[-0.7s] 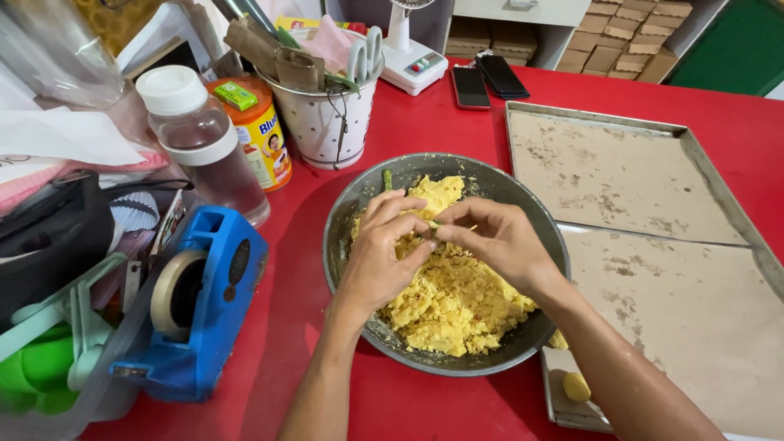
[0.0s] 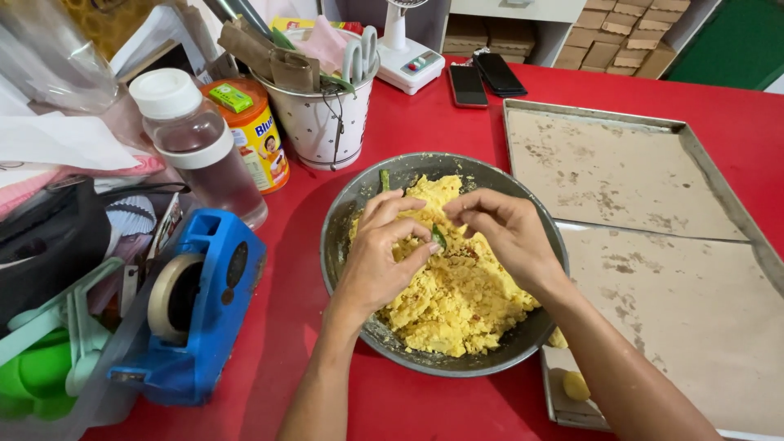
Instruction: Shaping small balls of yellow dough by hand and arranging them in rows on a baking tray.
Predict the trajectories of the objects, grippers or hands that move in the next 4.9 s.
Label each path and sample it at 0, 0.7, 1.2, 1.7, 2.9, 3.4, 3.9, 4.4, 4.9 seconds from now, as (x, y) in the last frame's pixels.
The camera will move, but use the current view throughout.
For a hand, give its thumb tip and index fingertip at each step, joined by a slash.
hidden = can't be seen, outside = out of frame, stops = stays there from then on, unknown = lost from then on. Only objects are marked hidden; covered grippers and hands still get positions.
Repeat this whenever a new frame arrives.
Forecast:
small green chili piece: (437, 238) (435, 242) (431, 242) (427, 242) (382, 199) (380, 187) (381, 201) (379, 209) hidden
left hand: (434, 244)/(430, 244) (430, 237)/(430, 237) (434, 235)/(431, 238) (421, 229)/(423, 240) (384, 180)/(381, 183) (378, 200)/(382, 184) (374, 198)/(376, 198) (382, 193)/(379, 198) (400, 187)/(402, 186)
right hand: (462, 213)/(446, 210) (436, 244)/(431, 245) (428, 247)/(422, 249) (426, 250)/(422, 254) (443, 283)/(435, 276) (443, 230)/(403, 214) (439, 218)/(420, 215) (425, 230)/(405, 225) (432, 238)/(415, 229)

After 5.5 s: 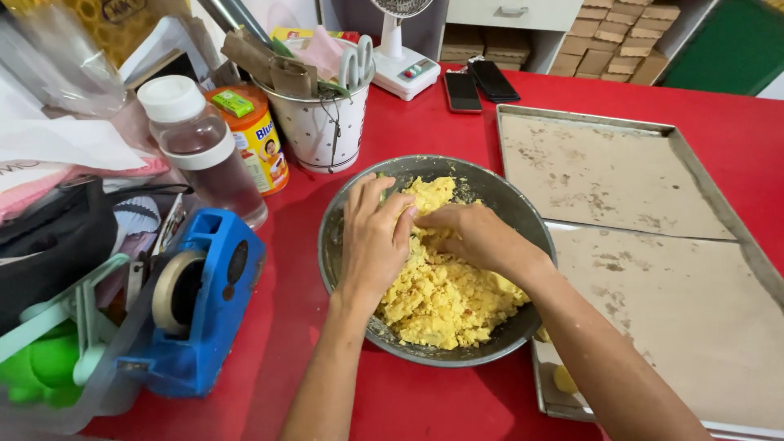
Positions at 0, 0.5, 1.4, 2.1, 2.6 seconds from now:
small lump of yellow dough: hidden (452, 226) (476, 223) stops
right hand: (441, 244)/(417, 223) (446, 243)/(435, 218) (477, 226)/(462, 204) (469, 238)/(469, 212) (481, 228)/(464, 199)

